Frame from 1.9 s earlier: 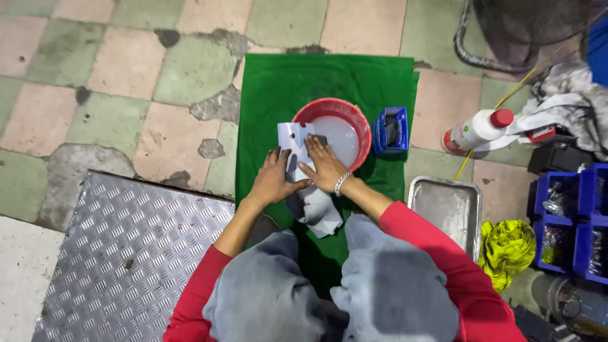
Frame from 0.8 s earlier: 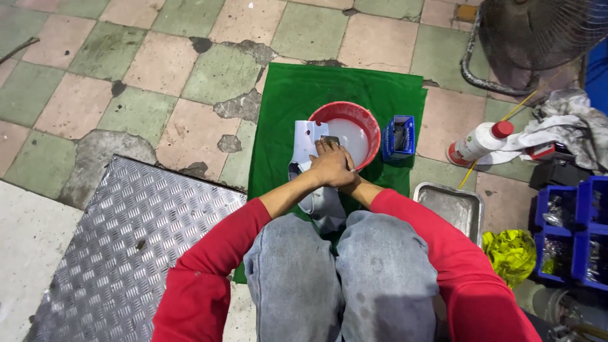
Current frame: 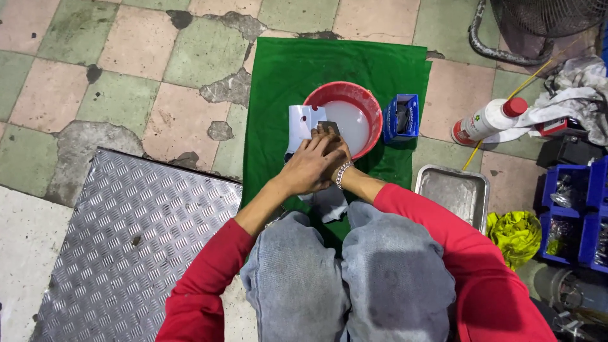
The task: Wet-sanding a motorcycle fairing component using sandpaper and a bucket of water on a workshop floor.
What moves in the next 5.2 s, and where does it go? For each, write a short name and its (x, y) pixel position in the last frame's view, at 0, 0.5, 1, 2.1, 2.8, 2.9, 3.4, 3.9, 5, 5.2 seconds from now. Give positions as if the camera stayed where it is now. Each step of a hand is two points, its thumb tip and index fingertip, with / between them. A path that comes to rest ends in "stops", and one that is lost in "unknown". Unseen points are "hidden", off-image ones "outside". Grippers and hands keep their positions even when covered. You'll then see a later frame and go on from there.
pale blue-white motorcycle fairing: (313, 160) (309, 157) (306, 169) (294, 156) (300, 159) stops
dark sandpaper piece: (328, 131) (325, 127) (322, 143) (325, 139) (320, 138) (318, 139) (321, 141) (317, 139) (320, 142) (319, 131)
left hand: (327, 182)/(341, 153) (360, 199)/(369, 167) (286, 156)/(286, 121) (304, 180)/(297, 124) (320, 160)/(291, 113) stops
right hand: (315, 151)/(316, 136) (321, 155)/(321, 144) (315, 151)/(314, 143) (315, 145)/(322, 137) (306, 137)/(314, 136) (305, 136)/(314, 137) (308, 135)/(316, 139) (303, 141)/(314, 137) (309, 142)/(316, 142) (308, 129)/(315, 132)

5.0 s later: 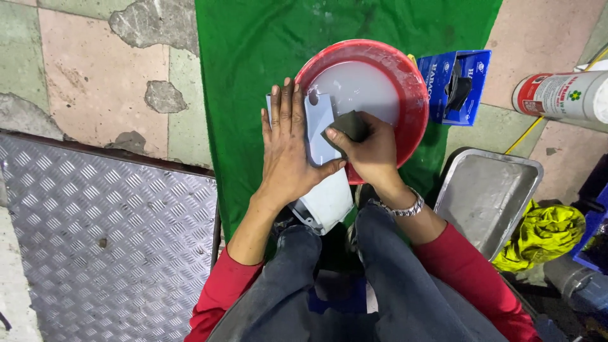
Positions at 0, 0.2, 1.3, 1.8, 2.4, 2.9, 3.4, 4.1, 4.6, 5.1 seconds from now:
dark sandpaper piece: (346, 130) (345, 113) (346, 111) (372, 116) (349, 125) (348, 122) (347, 107) (357, 112) (358, 137) (348, 148)
right hand: (328, 132)/(338, 127) (327, 111)/(338, 114) (330, 106)/(339, 109) (346, 111)/(359, 116) (357, 138)/(357, 131) (330, 124)/(336, 121) (329, 104)/(340, 108) (341, 107)/(350, 111) (355, 131)/(353, 127) (331, 149)/(340, 142)

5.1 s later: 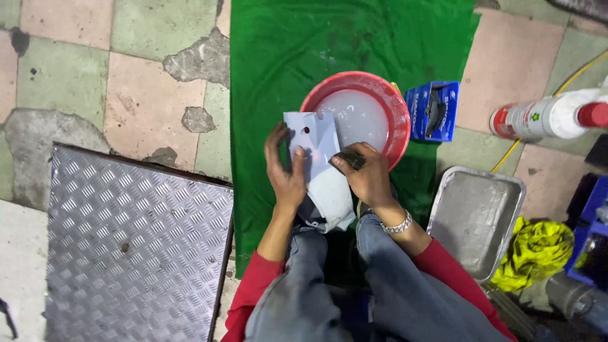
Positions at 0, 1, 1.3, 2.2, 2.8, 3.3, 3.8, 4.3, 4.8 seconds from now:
pale blue-white motorcycle fairing: (318, 169) (321, 162) (322, 162) (326, 162) (325, 158) (326, 157) (320, 161) (324, 162) (321, 157)
dark sandpaper piece: (348, 160) (357, 161) (357, 160) (345, 158) (333, 167) (329, 166) (330, 179) (335, 188) (333, 178)
left hand: (304, 147)/(290, 128) (352, 232)/(301, 166) (353, 233)/(302, 166) (356, 231)/(305, 167) (355, 227)/(305, 164) (355, 224)/(305, 165) (346, 213)/(303, 169) (339, 211)/(316, 167) (326, 191)/(308, 160)
right hand: (332, 161)/(341, 155) (337, 165)/(350, 160) (338, 161)/(349, 158) (327, 161)/(346, 137) (332, 218)/(325, 175) (327, 218)/(326, 173) (318, 229)/(324, 184) (312, 233)/(331, 187) (311, 211)/(330, 176)

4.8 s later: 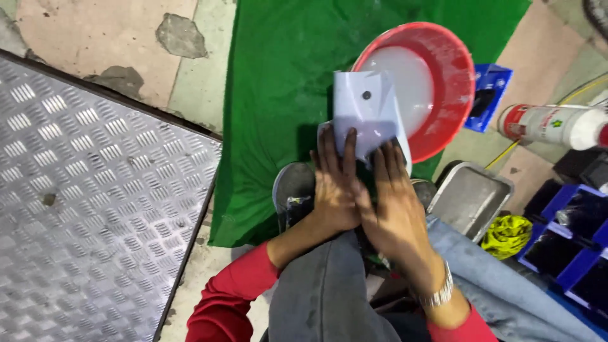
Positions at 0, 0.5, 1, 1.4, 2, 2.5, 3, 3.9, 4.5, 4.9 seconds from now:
pale blue-white motorcycle fairing: (369, 126) (364, 135) (358, 138) (359, 137) (358, 136) (355, 140) (357, 137) (356, 136) (356, 134) (361, 135)
dark sandpaper piece: (386, 155) (391, 140) (389, 141) (389, 138) (386, 155) (382, 134) (384, 145) (385, 148) (388, 146) (387, 155)
left hand: (363, 167)/(354, 128) (376, 192)/(343, 133) (349, 170)/(336, 139) (354, 167)/(338, 138) (345, 186)/(338, 137) (355, 168)/(332, 140) (361, 178)/(338, 140) (355, 177)/(335, 140) (352, 180)/(336, 139) (360, 175)/(339, 138)
right hand: (355, 188)/(377, 151) (349, 161)/(384, 132) (354, 168)/(380, 138) (352, 167)/(380, 135) (354, 186)/(377, 151) (348, 160)/(374, 130) (343, 176)/(371, 142) (350, 177)/(377, 145) (352, 176)/(375, 142) (348, 185)/(375, 153)

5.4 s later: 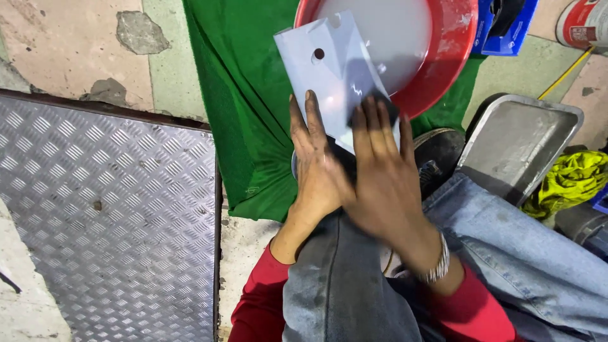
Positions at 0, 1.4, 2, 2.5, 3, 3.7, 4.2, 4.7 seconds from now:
dark sandpaper piece: (373, 111) (377, 111) (376, 85) (377, 96) (381, 116) (380, 111) (383, 109) (380, 85)
left hand: (342, 146)/(308, 101) (341, 143)/(307, 96) (339, 131)/(309, 98) (334, 147)/(306, 100) (346, 144)/(311, 95) (337, 147)/(311, 98) (337, 160)/(311, 96) (352, 140)/(309, 100)
right hand: (325, 159)/(361, 107) (327, 162)/(363, 108) (325, 128)/(362, 79) (326, 146)/(359, 93) (331, 170)/(366, 116) (328, 164)/(367, 111) (333, 158)/(371, 103) (323, 126)/(370, 76)

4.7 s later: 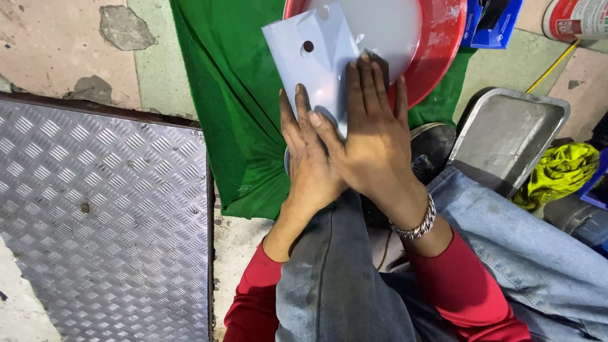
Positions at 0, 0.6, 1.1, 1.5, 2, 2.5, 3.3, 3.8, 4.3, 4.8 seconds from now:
dark sandpaper piece: (368, 75) (374, 105) (368, 86) (367, 80) (366, 79) (372, 102) (372, 103) (368, 97) (365, 68) (366, 70)
left hand: (342, 132)/(297, 93) (340, 135)/(301, 88) (321, 130)/(296, 93) (321, 128)/(297, 92) (323, 130)/(297, 91) (340, 134)/(302, 89) (343, 134)/(301, 88) (330, 136)/(300, 87) (323, 119)/(297, 89) (328, 122)/(300, 89)
right hand: (312, 118)/(357, 67) (321, 167)/(360, 109) (318, 131)/(355, 79) (315, 128)/(354, 74) (314, 129)/(352, 77) (323, 165)/(360, 104) (322, 166)/(361, 107) (310, 153)/(358, 88) (310, 116)/(358, 56) (314, 120)/(357, 66)

